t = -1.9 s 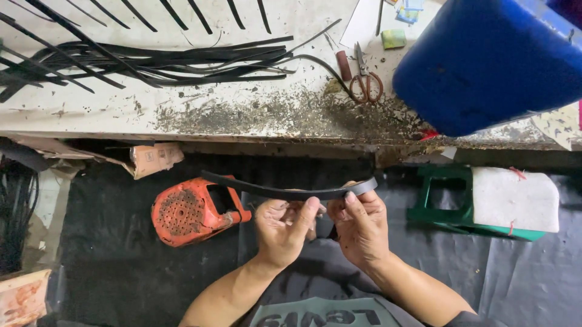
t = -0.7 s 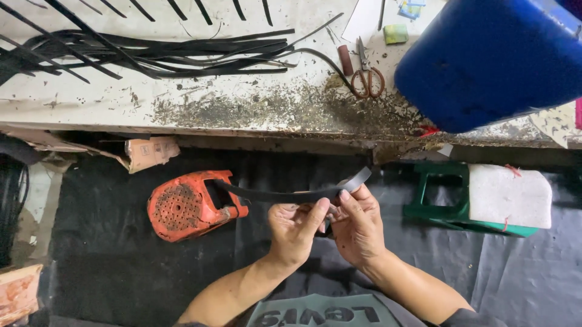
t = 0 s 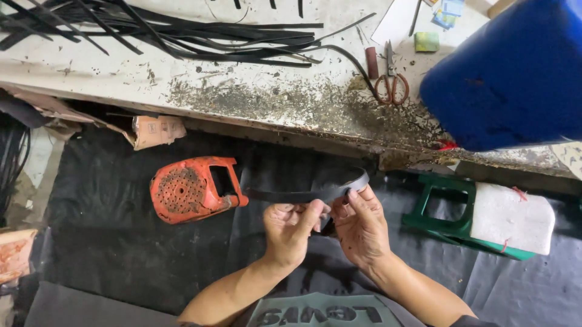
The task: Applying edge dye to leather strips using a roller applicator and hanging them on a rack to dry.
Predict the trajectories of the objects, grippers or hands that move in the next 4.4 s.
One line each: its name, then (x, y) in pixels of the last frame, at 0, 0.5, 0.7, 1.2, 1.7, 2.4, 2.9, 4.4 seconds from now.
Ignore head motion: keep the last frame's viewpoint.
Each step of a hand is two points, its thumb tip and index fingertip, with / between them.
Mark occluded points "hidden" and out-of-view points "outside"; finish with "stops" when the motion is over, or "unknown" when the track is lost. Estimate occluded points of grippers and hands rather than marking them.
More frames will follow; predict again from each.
black leather strip: (305, 196) (307, 201) (310, 204) (324, 220) (346, 242) (332, 267) (317, 278) (326, 276)
left hand: (320, 203)/(324, 209) (318, 206)/(325, 217) (308, 212)/(315, 222) (332, 222)/(336, 235) (348, 254)/(351, 259) (332, 276)/(338, 282) (316, 284)/(324, 290) (321, 282)/(324, 287)
right hand: (350, 194)/(348, 189) (342, 200)/(332, 192) (345, 200)/(346, 203) (353, 211)/(351, 216) (381, 229)/(383, 237) (366, 253)/(366, 259) (350, 266)/(352, 271) (345, 277)/(347, 279)

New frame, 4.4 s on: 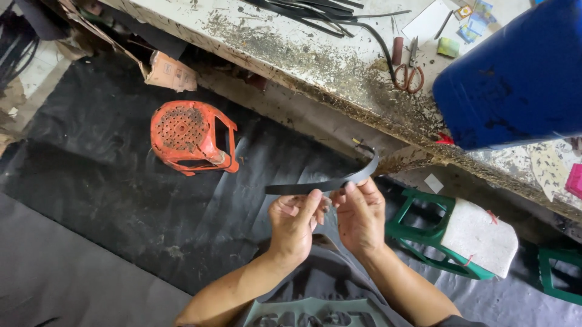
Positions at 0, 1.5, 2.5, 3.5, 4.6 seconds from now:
black leather strip: (327, 185) (363, 177) (366, 177) (365, 175) (416, 234)
left hand: (320, 193)/(321, 199) (321, 187)/(330, 203) (314, 185)/(317, 198) (358, 200)/(353, 191) (419, 247)/(416, 251)
right hand: (348, 184)/(348, 188) (393, 178)/(388, 183) (427, 177)/(425, 185) (378, 174)/(383, 190) (416, 238)/(424, 247)

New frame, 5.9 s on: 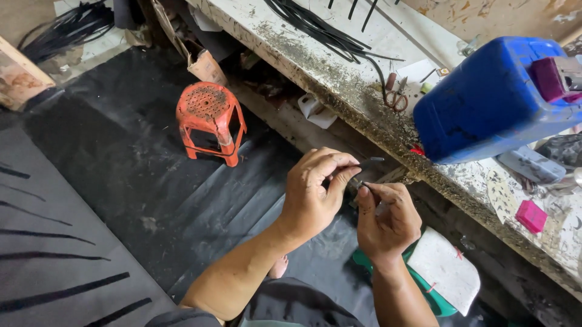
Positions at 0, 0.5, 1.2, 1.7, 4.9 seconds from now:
black leather strip: (362, 165) (360, 212) (386, 299) outside hidden
left hand: (358, 164)/(357, 165) (352, 220)/(350, 219) outside/(378, 323) outside unknown
right hand: (364, 184)/(368, 187) (364, 240)/(369, 243) outside outside unknown

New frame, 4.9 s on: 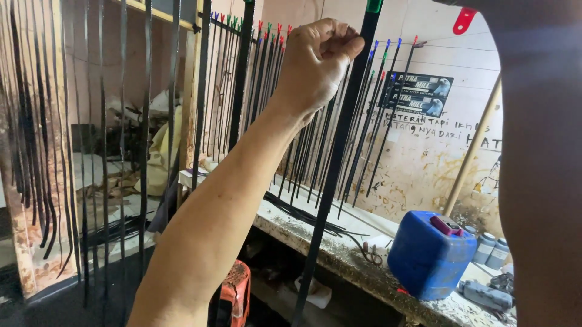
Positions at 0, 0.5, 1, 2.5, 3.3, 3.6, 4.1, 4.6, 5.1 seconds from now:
black leather strip: hidden hidden (302, 165) (277, 120) hidden hidden hidden hidden hidden
left hand: (361, 46)/(363, 41) (354, 55)/(351, 50) (299, 132)/(306, 118) (297, 203)/(290, 156) (438, 301)/(433, 291) (431, 283)/(428, 279) (383, 254)/(382, 256) (360, 241)/(362, 247) (350, 237)/(349, 237)

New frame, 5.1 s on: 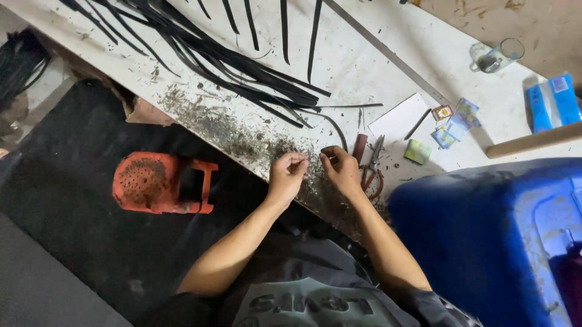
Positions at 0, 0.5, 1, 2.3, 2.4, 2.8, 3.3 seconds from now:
black leather strip: (259, 103) (259, 103) (261, 86) (434, 106) (485, 128) outside outside
left hand: (306, 161)/(305, 158) (290, 125)/(291, 125) (311, 96)/(315, 92) (514, 194)/(533, 210) (562, 209)/(581, 231) outside outside
right hand: (321, 154)/(323, 154) (304, 128)/(308, 123) (316, 118)/(324, 115) (542, 217)/(540, 213) outside/(574, 236) outside outside

